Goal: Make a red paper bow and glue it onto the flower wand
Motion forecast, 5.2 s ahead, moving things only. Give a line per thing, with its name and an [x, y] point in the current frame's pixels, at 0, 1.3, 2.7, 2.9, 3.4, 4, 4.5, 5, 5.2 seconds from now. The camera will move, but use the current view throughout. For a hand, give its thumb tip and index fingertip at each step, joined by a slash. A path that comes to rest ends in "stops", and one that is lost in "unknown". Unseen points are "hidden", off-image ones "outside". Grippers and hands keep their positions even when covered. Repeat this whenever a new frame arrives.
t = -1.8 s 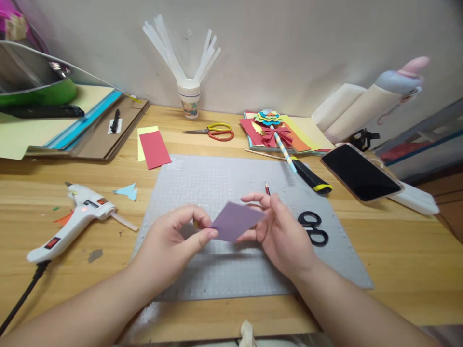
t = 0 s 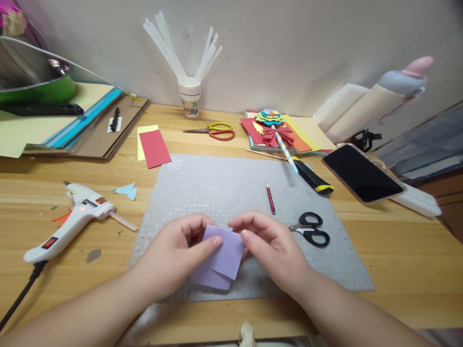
purple paper: [221, 258] [223, 284] [216, 260] [217, 250] [227, 229] [228, 230] [227, 230] [207, 227] [208, 228]
left hand: [226, 237]/[219, 243] [220, 254]/[219, 264] [217, 246]/[197, 259] [221, 251]/[200, 256] [208, 229]/[222, 216] [206, 229]/[223, 215] [207, 227]/[223, 215] [206, 226]/[205, 211] [204, 236]/[195, 218]
right hand: [237, 234]/[228, 231] [222, 261]/[230, 267] [211, 314]/[215, 214] [240, 227]/[227, 218] [247, 215]/[242, 211] [252, 219]/[248, 219] [248, 230]/[249, 226] [267, 247]/[264, 243] [268, 259]/[260, 249]

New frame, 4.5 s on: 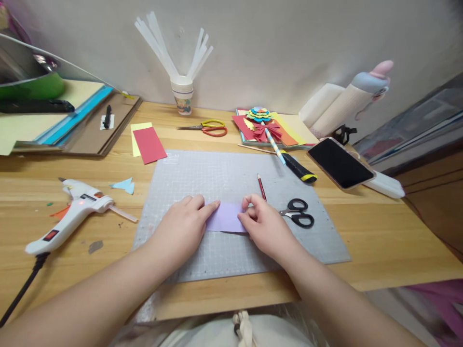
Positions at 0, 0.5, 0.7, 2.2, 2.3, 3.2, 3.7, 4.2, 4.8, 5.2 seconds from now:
purple paper: [223, 218] [204, 217] [205, 218] [250, 262] [249, 262] [227, 210] [222, 205] [224, 212] [226, 211] [230, 203]
small purple paper square: hidden [248, 230] [247, 235] [306, 135] [301, 136] [289, 136] stops
left hand: [205, 216]/[218, 205] [204, 215]/[201, 202] [202, 224]/[193, 209] [247, 283]/[254, 257] [245, 282]/[251, 262] [229, 238]/[219, 195] [216, 209]/[206, 217] [221, 217]/[214, 199] [232, 212]/[220, 216] [234, 203]/[222, 210]
right hand: [242, 216]/[243, 213] [260, 230]/[257, 227] [261, 240]/[254, 232] [308, 140]/[304, 140] [304, 131]/[301, 135] [230, 199]/[226, 203] [243, 208]/[223, 204] [226, 213]/[232, 217] [227, 211]/[230, 218] [232, 200]/[232, 210]

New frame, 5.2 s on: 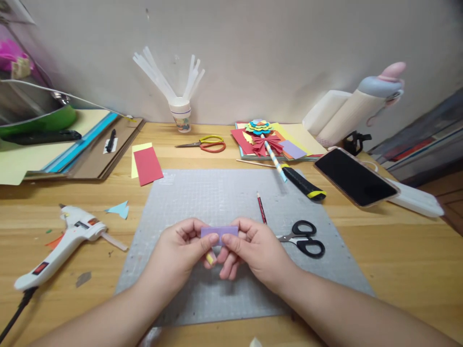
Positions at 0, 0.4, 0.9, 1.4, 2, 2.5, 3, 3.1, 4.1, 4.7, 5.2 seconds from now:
purple paper: [220, 234] [216, 238] [216, 241] [216, 243] [225, 265] [220, 248] stops
left hand: [224, 235]/[212, 241] [221, 237]/[209, 247] [219, 240]/[213, 253] [219, 241]/[210, 255] [226, 264]/[214, 278] [217, 242]/[210, 254] [221, 243]/[213, 257] [220, 244]/[212, 258] [217, 241]/[214, 263] stops
right hand: [220, 233]/[224, 240] [212, 242]/[218, 245] [213, 243]/[219, 250] [212, 242]/[220, 250] [213, 256]/[226, 260] [211, 245]/[220, 255] [213, 245]/[219, 256] stops

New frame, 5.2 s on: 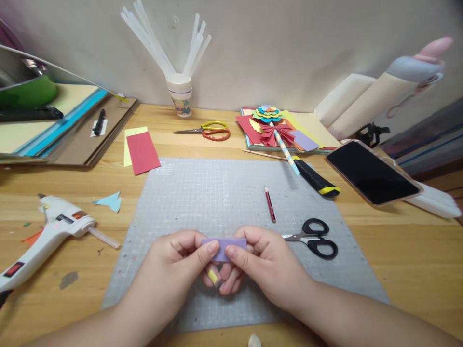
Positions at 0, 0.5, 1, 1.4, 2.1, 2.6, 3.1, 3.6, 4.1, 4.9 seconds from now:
purple paper: [224, 249] [224, 250] [225, 250] [224, 250] [223, 248] [235, 291] [236, 311] [231, 253] [229, 275] [231, 296]
left hand: [226, 242]/[218, 267] [226, 243]/[217, 268] [226, 246]/[217, 267] [226, 245]/[218, 269] [222, 239]/[215, 264] [234, 266]/[219, 286] [243, 304]/[221, 306] [231, 254]/[217, 265] [232, 267]/[225, 284] [209, 250]/[177, 279]
right hand: [221, 246]/[226, 259] [222, 248]/[227, 260] [223, 247]/[228, 258] [222, 247]/[229, 262] [226, 243]/[232, 261] [230, 267]/[246, 285] [234, 306]/[252, 312] [233, 250]/[248, 273] [228, 269]/[250, 291] [228, 284]/[252, 300]

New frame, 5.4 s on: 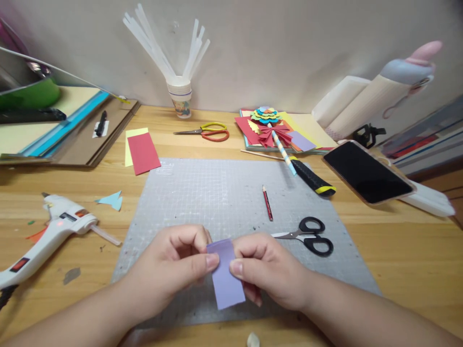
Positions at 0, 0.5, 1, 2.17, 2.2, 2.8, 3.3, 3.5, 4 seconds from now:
purple paper: [226, 274] [225, 270] [234, 258] hidden hidden [222, 255] [220, 258] [232, 229] [221, 240]
left hand: [220, 254]/[198, 269] [213, 237]/[202, 256] [214, 251]/[211, 243] [214, 259]/[218, 276] [213, 259]/[217, 274] [217, 246]/[212, 255] [204, 252]/[204, 265] [194, 238]/[191, 250] [212, 240]/[216, 249]
right hand: [225, 268]/[246, 286] [224, 266]/[248, 284] [236, 254]/[245, 268] [236, 258]/[235, 267] [239, 255]/[236, 263] [225, 247]/[229, 256] [228, 254]/[229, 267] [245, 221]/[250, 233] [237, 223]/[227, 242]

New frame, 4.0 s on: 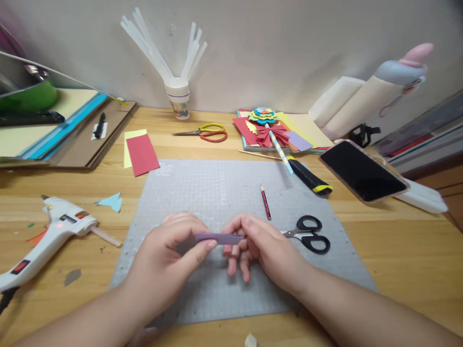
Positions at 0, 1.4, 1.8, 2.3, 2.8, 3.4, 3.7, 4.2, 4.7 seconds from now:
left hand: [211, 240]/[215, 248] [220, 234]/[218, 226] [222, 247]/[225, 232] [205, 244]/[228, 235] [219, 249]/[220, 255] [216, 239]/[201, 248] [217, 239]/[198, 243] [220, 242]/[213, 252] [220, 238]/[215, 250]
right hand: [235, 222]/[225, 242] [222, 245]/[225, 251] [223, 241]/[217, 241] [224, 233]/[213, 233] [225, 231]/[218, 234] [215, 251]/[213, 253] [215, 250]/[213, 256] [216, 246]/[212, 252] [218, 245]/[214, 253]

